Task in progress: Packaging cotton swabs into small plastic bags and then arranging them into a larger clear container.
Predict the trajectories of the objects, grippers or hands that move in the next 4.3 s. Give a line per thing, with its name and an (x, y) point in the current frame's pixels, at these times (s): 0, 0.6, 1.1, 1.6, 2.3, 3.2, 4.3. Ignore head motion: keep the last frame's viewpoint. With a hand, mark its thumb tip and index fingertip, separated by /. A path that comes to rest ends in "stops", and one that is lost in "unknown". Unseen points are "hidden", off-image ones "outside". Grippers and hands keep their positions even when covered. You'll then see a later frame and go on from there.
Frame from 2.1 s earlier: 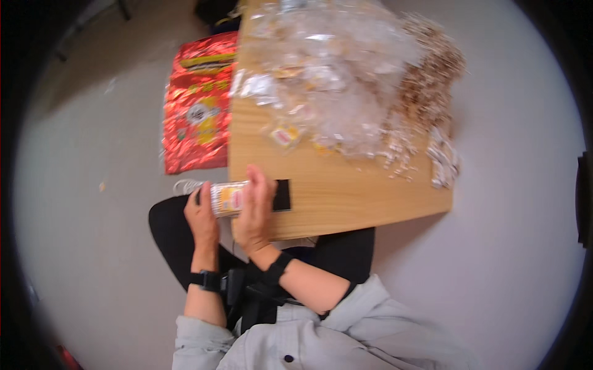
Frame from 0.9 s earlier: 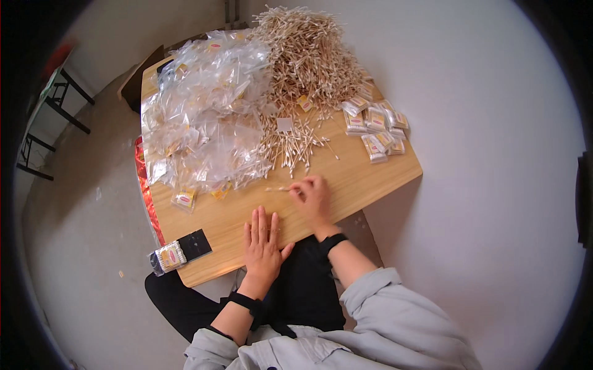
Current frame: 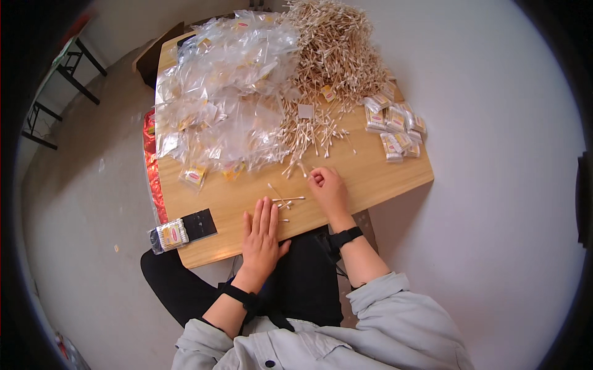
bunch of wooden cotton swabs: (284, 203) (283, 205) (282, 206) (273, 199) (284, 198) (277, 201) (277, 202)
left hand: (286, 244)/(273, 205) (283, 244)/(277, 205) (276, 236)/(278, 204) (273, 234)/(273, 203) (279, 237)/(276, 204) (280, 241)/(266, 196) (272, 229)/(268, 194)
right hand: (310, 179)/(312, 176) (286, 181)/(289, 173) (284, 173)/(280, 164) (275, 187)/(275, 177) (280, 175)/(284, 174) (286, 197)/(285, 184) (288, 189)/(284, 184)

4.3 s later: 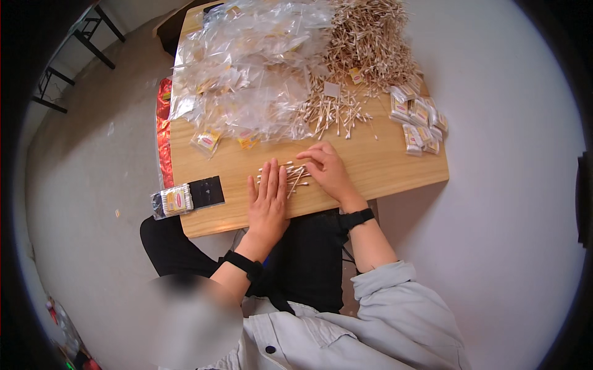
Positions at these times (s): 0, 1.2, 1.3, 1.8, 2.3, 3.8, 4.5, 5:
left hand: (281, 205)/(282, 168) (283, 221)/(283, 171) (281, 218)/(284, 171) (276, 204)/(283, 171) (275, 202)/(282, 172) (288, 226)/(272, 166) (290, 227)/(280, 170) (293, 226)/(271, 168)
right hand: (303, 165)/(300, 159) (316, 157)/(316, 153) (307, 160)/(305, 155) (318, 168)/(319, 164) (314, 140)/(324, 139) (320, 175)/(318, 159) (298, 169)/(301, 165) (314, 167)/(308, 153)

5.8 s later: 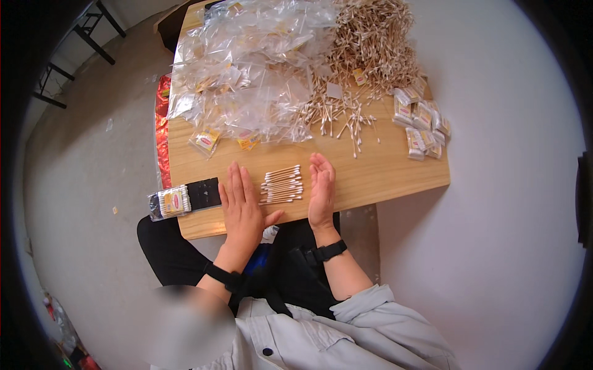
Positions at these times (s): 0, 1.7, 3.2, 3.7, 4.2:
bunch of wooden cotton swabs: (282, 185) (276, 181) (242, 187) (234, 186) (229, 189)
left hand: (280, 212)/(245, 168) (294, 212)/(266, 167) (263, 214)/(227, 175) (255, 213)/(221, 171) (247, 209)/(216, 174)
right hand: (326, 170)/(317, 154) (287, 159)/(289, 154) (252, 167)/(255, 162) (250, 167)/(248, 152) (239, 168)/(238, 145)

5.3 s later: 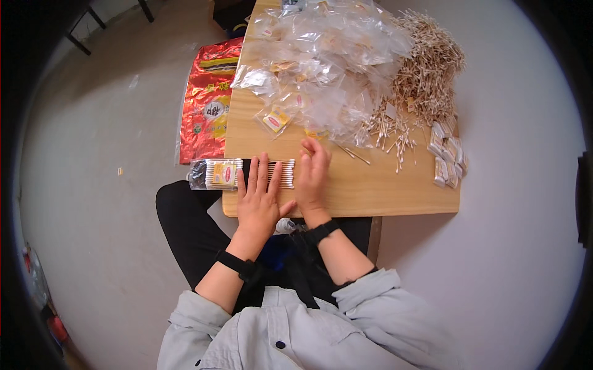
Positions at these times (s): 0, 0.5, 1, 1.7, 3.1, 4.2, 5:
bunch of wooden cotton swabs: (277, 174) (276, 174) (277, 175) hidden (264, 174) hidden (275, 175)
right hand: (298, 155)/(306, 137) (307, 153)/(303, 140) (291, 156)/(299, 137) (297, 157)/(309, 140) (285, 153)/(284, 132) (322, 163)/(330, 147) (282, 160)/(279, 158)

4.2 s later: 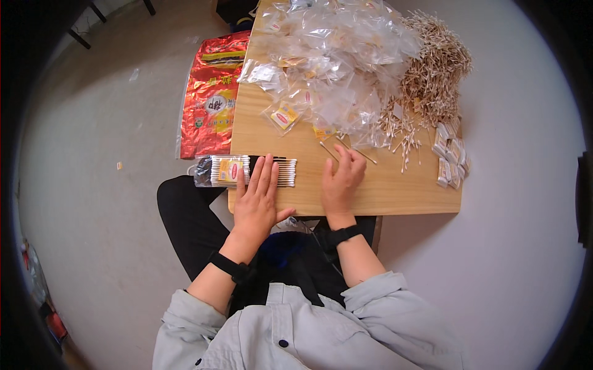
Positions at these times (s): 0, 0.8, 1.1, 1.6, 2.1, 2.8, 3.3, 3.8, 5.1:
right hand: (328, 162)/(337, 146) (288, 158)/(285, 156) (294, 153)/(289, 148) (289, 150)/(293, 129) (288, 151)/(293, 130) (291, 150)/(297, 130) (293, 149)/(299, 128) (291, 150)/(295, 130) (288, 149)/(289, 129)

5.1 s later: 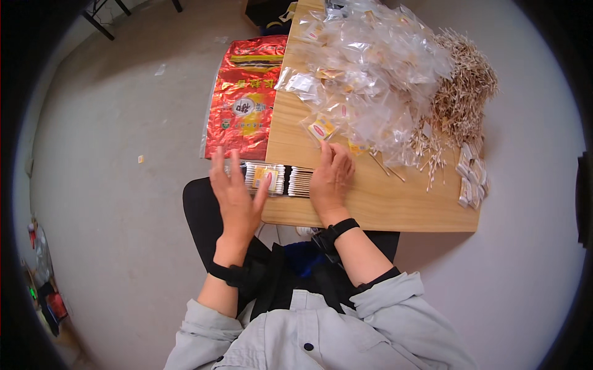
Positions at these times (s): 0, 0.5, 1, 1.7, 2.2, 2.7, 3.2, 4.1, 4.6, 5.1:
left hand: (267, 181)/(235, 149) (311, 212)/(301, 172) (317, 220)/(305, 173) (316, 218)/(304, 172) (315, 220)/(305, 173) (239, 172)/(221, 161) (255, 171)/(236, 155) (252, 172)/(233, 153) (243, 161)/(250, 165) unknown
right hand: (322, 160)/(324, 141) (320, 159)/(325, 140) (322, 162)/(329, 142) (329, 167)/(338, 149) (320, 161)/(328, 140) (323, 161)/(323, 139) stops

